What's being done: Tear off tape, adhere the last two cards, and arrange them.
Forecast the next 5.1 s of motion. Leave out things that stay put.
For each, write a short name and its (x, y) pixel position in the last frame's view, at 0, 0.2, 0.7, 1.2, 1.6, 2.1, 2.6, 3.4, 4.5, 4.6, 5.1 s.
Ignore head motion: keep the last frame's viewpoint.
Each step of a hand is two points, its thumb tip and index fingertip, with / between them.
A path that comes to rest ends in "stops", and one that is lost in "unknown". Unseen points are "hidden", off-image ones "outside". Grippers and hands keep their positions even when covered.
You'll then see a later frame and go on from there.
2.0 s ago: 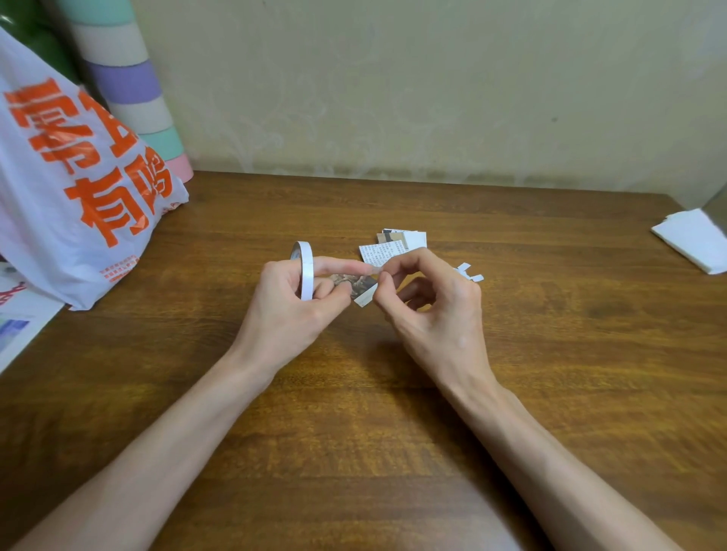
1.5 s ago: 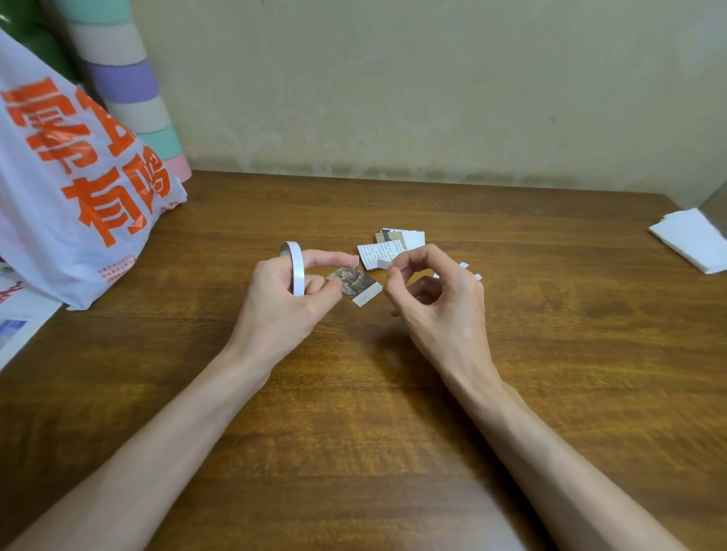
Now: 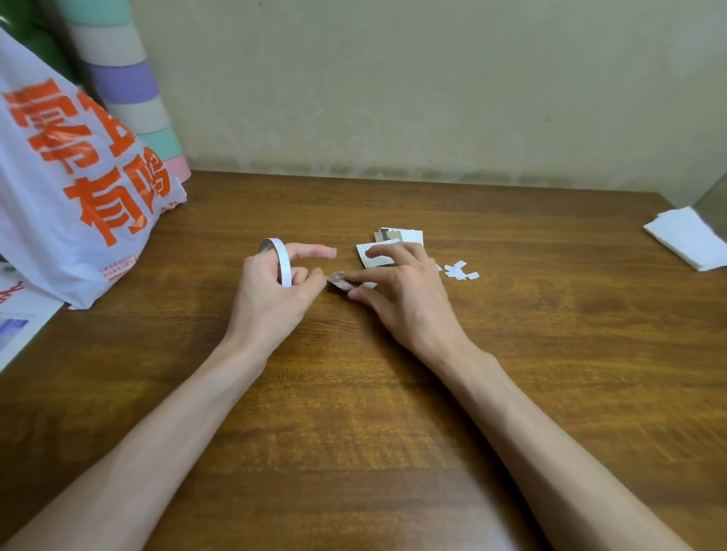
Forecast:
white tape roll: (275, 261) (272, 260) (275, 263) (275, 265) (261, 264) (262, 261) (300, 266) (302, 268) (290, 268) (293, 272) (301, 281)
dark photo card: (350, 282) (360, 281) (361, 281) (364, 283) (376, 288) (370, 316) stops
green and yellow card: hidden hidden hidden (353, 297) (315, 270) (320, 283) stops
small piece of clear tape: (331, 252) (327, 248) (323, 236) (320, 234) (306, 236) (311, 231) (360, 259) (364, 264) (375, 269) (368, 275) (366, 308)
left hand: (317, 268)/(335, 251) (314, 265)/(328, 246) (332, 265)/(325, 231) (342, 275)/(324, 229) (328, 282)/(301, 226) (322, 270)/(307, 224) (343, 277)/(359, 266) (345, 277)/(360, 264) (338, 281)/(343, 247) (346, 295)/(350, 255) (359, 325)/(357, 289)
right hand: (352, 288)/(348, 275) (364, 290)/(359, 270) (367, 299)/(363, 255) (380, 274)/(377, 282) (381, 279)/(390, 287) (373, 311)/(378, 303) (375, 293)/(353, 263) (384, 277)/(374, 269) (387, 265)/(379, 273) (388, 267)/(379, 279) (383, 295)/(376, 314)

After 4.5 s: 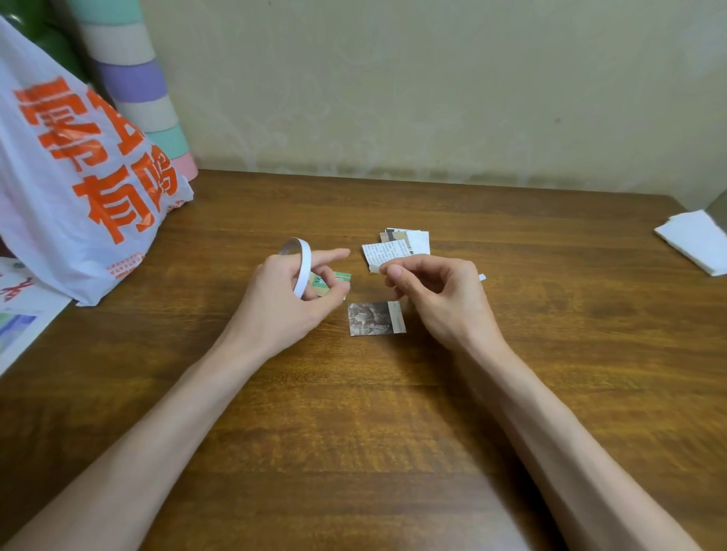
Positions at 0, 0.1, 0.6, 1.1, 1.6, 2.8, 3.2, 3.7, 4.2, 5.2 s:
white tape roll: (295, 268) (298, 272) (307, 281) (307, 280) (312, 284) (313, 283) (307, 278) (301, 278) stops
small piece of clear tape: (381, 269) (374, 275) (371, 309) (370, 309) (371, 312) (371, 311) (366, 311) (366, 311) hidden hidden
left hand: (343, 281)/(348, 247) (351, 295)/(356, 255) (364, 326)/(362, 290) (365, 325)/(370, 261) (363, 323)/(379, 266) (364, 325)/(373, 293) (365, 325)/(370, 269) (367, 326)/(360, 273) (365, 324)/(359, 299) (366, 325)/(362, 304)
right hand: (392, 266)/(385, 273) (394, 268)/(384, 280) (388, 296)/(381, 316) (387, 301)/(381, 321) (387, 303)/(381, 323) (374, 299)/(378, 297) (375, 301)/(377, 297) (369, 298)/(377, 289) (368, 295)/(378, 287) (380, 299)/(379, 287)

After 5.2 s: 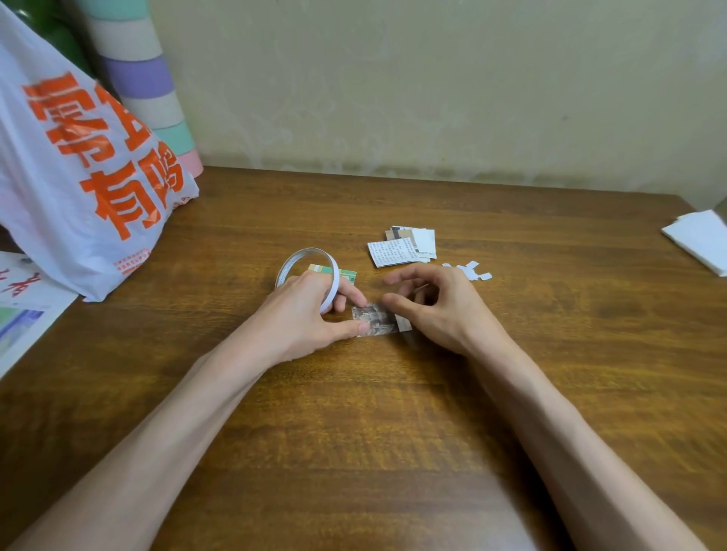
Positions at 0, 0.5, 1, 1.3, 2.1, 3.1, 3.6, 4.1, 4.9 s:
white tape roll: (308, 281) (307, 280) (307, 282) (297, 271) (268, 261) (286, 258) (287, 270) (288, 273) (303, 280)
green and yellow card: (333, 276) (333, 276) (333, 276) (333, 276) (337, 281) (387, 282) (388, 313) stops
left hand: (372, 323)/(367, 302) (371, 323)/(367, 301) (369, 326)/(368, 304) (355, 293)/(355, 291) (337, 282)/(312, 262) (350, 268)/(345, 249) (347, 301)/(351, 278) (348, 307)/(352, 285) (365, 313)/(363, 308)
right hand: (385, 297)/(385, 285) (391, 298)/(386, 286) (388, 300)/(385, 291) (385, 292)/(390, 302) (389, 284)/(389, 295) (391, 270)/(395, 277) (388, 294)/(399, 295) (385, 299)/(395, 299) (382, 303)/(394, 300)

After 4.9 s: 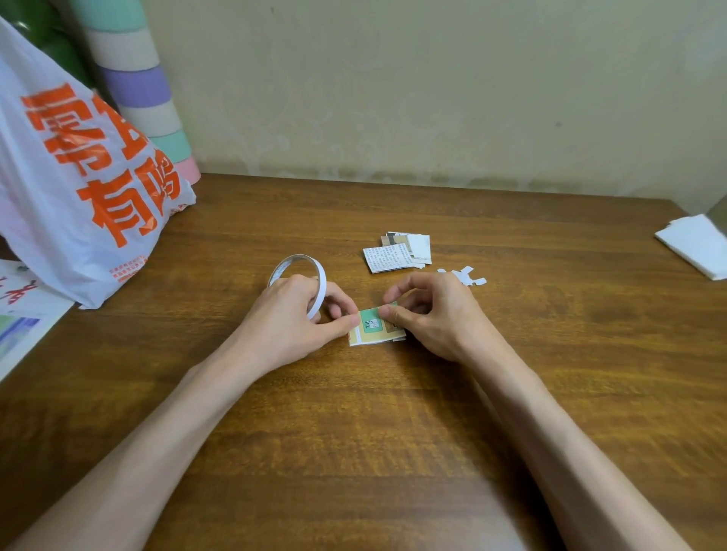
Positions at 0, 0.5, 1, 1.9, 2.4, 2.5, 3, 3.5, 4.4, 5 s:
white tape roll: (298, 286) (298, 286) (298, 286) (285, 271) (289, 269) (289, 270) (296, 272) (293, 273) (325, 258) (350, 269)
green and yellow card: (376, 325) (374, 325) (375, 328) (364, 287) (362, 284) (364, 284) (363, 282) (360, 280) (401, 251) (401, 251)
left hand: (360, 318)/(358, 314) (363, 324)/(356, 312) (362, 323)/(358, 304) (350, 276)/(351, 283) (352, 271)/(354, 283) (354, 271)/(353, 282) (358, 274)/(359, 277) (355, 274)/(358, 278) (348, 258)/(357, 316) (351, 294)/(359, 286)
right hand: (377, 309)/(389, 306) (361, 314)/(389, 305) (369, 321)/(381, 305) (364, 289)/(370, 269) (368, 284)/(368, 295) (369, 280)/(373, 298) (372, 276)/(374, 295) (369, 280)/(367, 285) (402, 243)/(414, 224) (373, 288)/(372, 279)

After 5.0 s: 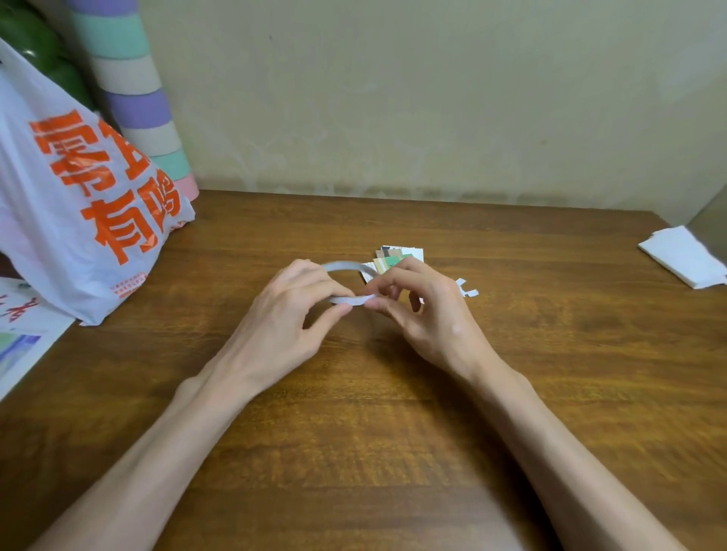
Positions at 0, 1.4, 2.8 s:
green and yellow card: (394, 265) (407, 273) (412, 280)
stack of printed cards: (394, 259) (393, 275) (397, 278)
left hand: (347, 308)/(356, 299) (329, 294)/(333, 287) (336, 300)/(343, 285)
right hand: (369, 301)/(367, 293) (380, 286)/(368, 252) (391, 293)/(378, 256)

